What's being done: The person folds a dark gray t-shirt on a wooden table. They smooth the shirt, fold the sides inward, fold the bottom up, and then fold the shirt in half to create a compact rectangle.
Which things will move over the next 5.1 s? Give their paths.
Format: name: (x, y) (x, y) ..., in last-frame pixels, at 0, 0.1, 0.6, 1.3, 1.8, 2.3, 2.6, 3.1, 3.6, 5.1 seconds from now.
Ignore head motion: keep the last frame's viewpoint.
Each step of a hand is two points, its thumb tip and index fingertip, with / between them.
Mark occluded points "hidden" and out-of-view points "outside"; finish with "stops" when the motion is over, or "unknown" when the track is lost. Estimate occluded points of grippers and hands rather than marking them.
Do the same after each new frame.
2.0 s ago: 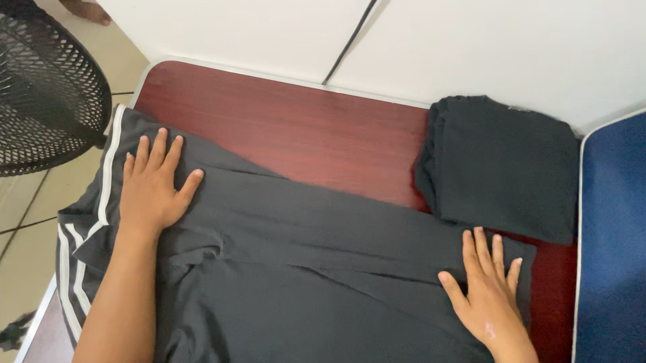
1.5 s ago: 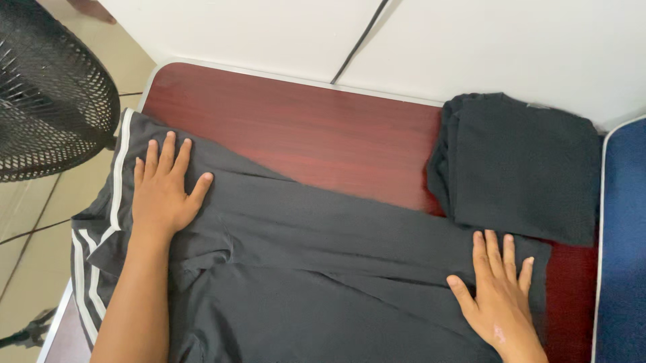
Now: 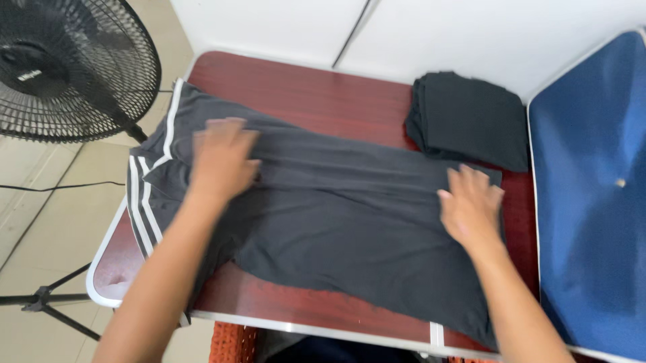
dark gray t-shirt with white stripes: (318, 212) (318, 212) (307, 200) (315, 205) (314, 200) (315, 200) stops
left hand: (256, 168)/(248, 141) (312, 177)/(310, 162) (336, 187)/(335, 181) (234, 158)/(215, 150) (173, 163)/(155, 159) (151, 166)/(127, 161) (193, 157)/(170, 137) (220, 105)/(193, 83) (312, 144)/(308, 111) (274, 131)/(255, 100)
right hand: (437, 196)/(448, 173) (400, 194)/(404, 176) (378, 210)/(385, 206) (451, 220)/(456, 211) (461, 223)/(463, 215) (472, 232)/(476, 227) (440, 204)/(445, 188) (444, 181)/(466, 151) (380, 177)/(393, 143) (417, 183)/(437, 152)

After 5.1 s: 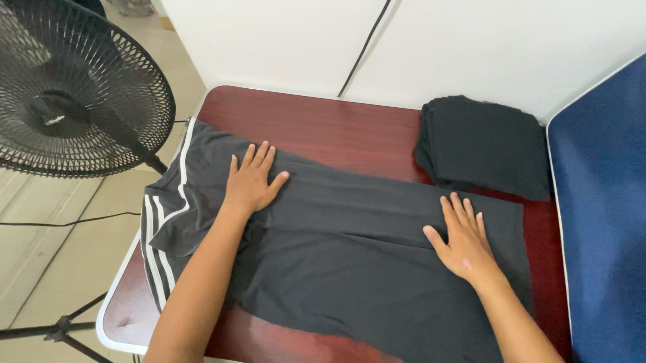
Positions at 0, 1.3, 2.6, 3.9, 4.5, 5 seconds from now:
dark gray t-shirt with white stripes: (333, 250) (333, 250) (333, 250) (333, 250) (309, 244) (326, 223)
left hand: (286, 176)/(269, 146) (287, 176)/(261, 143) (282, 177)/(269, 147) (196, 356)/(196, 317) (158, 325)/(167, 308) (181, 214)/(186, 208)
right hand: (431, 228)/(452, 196) (458, 213)/(475, 185) (441, 226)/(462, 196) (366, 318)/(358, 292) (197, 324)/(189, 306) (235, 205)/(226, 201)

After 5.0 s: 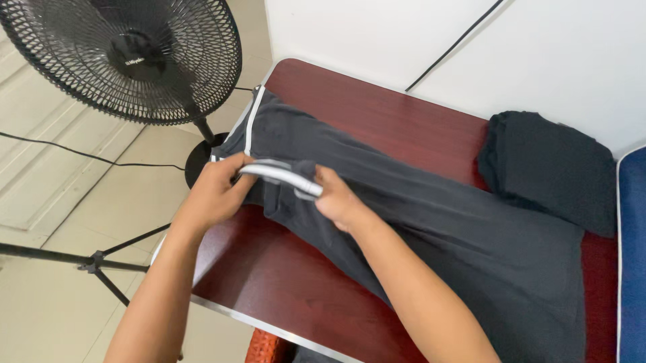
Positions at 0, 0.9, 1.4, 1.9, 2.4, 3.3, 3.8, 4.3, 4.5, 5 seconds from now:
dark gray t-shirt with white stripes: (389, 217) (388, 208) (392, 207) (393, 212) (379, 200) (376, 199) (381, 195) (379, 199) (381, 201) (384, 208)
left hand: (252, 177)/(256, 172) (287, 184)/(308, 176) (317, 173)/(322, 166) (333, 157)/(336, 152) (366, 144)/(369, 138) (419, 198)/(405, 190) (417, 189)/(402, 184) (399, 184)/(392, 169) (325, 145)/(315, 133) (293, 151)/(275, 143)
right hand: (300, 179)/(290, 173) outside/(519, 352) (566, 353)/(568, 343) (585, 331)/(578, 322) (561, 259)/(571, 256) (577, 247)/(607, 235) (481, 266)/(489, 233) (533, 280)/(555, 251) (536, 283)/(563, 257) (481, 267)/(500, 235)

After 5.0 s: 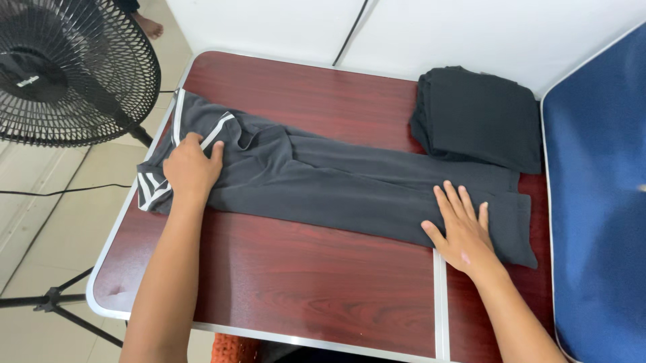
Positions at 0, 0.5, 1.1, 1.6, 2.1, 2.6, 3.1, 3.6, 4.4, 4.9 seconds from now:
dark gray t-shirt with white stripes: (328, 185) (332, 190) (319, 193) (320, 191) (313, 193) (306, 200) (305, 188) (336, 203) stops
left hand: (221, 144)/(200, 140) (205, 148)/(188, 151) (207, 127)/(196, 131) (199, 124)/(183, 128) (157, 221)/(141, 211) (132, 226)/(132, 231) (142, 204)/(126, 207) (289, 198)/(289, 181) (288, 207)/(291, 174) (287, 207)/(290, 174)
right hand: (425, 223)/(439, 189) (426, 221)/(447, 192) (269, 144)/(280, 142) (278, 142)/(286, 125) (254, 145)/(258, 126) (187, 194)/(178, 173) (239, 227)/(226, 192) (366, 233)/(365, 205) (467, 225)/(504, 203) (454, 207)/(475, 178)

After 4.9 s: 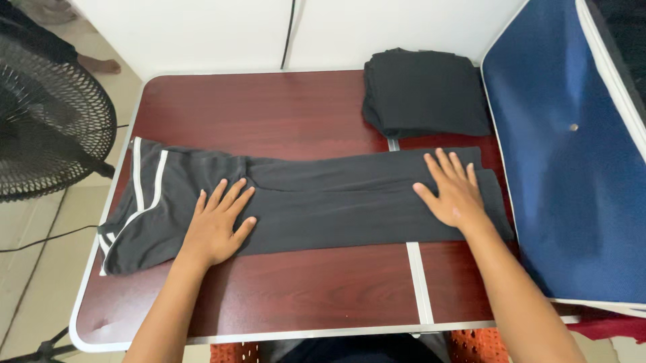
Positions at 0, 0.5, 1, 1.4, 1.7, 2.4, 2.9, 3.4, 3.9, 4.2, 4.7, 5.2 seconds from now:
left hand: (252, 222)/(249, 189) (270, 198)/(253, 168) (264, 195)/(245, 164) (268, 195)/(248, 161) (248, 204)/(221, 166) (258, 208)/(244, 174) (258, 203)/(234, 170) (239, 201)/(217, 170) (231, 201)/(211, 168) stops
right hand: (415, 186)/(429, 155) (369, 195)/(378, 161) (425, 166)/(444, 140) (405, 181)/(417, 150) (426, 184)/(438, 154) (421, 189)/(431, 157) (393, 194)/(400, 160) (431, 178)/(451, 150) (428, 187)/(440, 157) (387, 213)/(364, 194) (406, 212)/(408, 176) (360, 214)/(361, 176)

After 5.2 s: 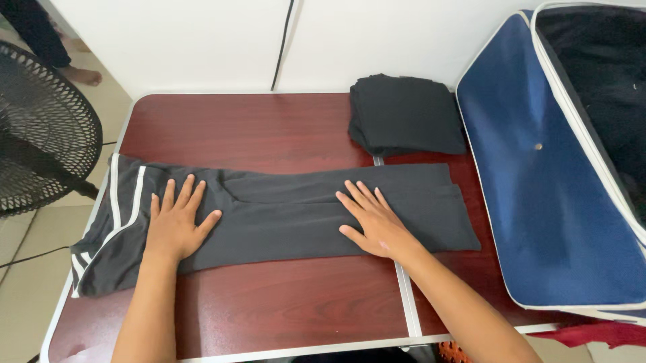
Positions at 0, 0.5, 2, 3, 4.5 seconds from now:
left hand: (218, 214)/(200, 181) (219, 213)/(199, 182) (223, 222)/(204, 187) (238, 224)/(249, 196) (244, 198)/(259, 182)
right hand: (347, 225)/(348, 189) (408, 203)/(426, 172) (399, 197)/(406, 169) (384, 215)/(386, 182) (375, 214)/(375, 184)

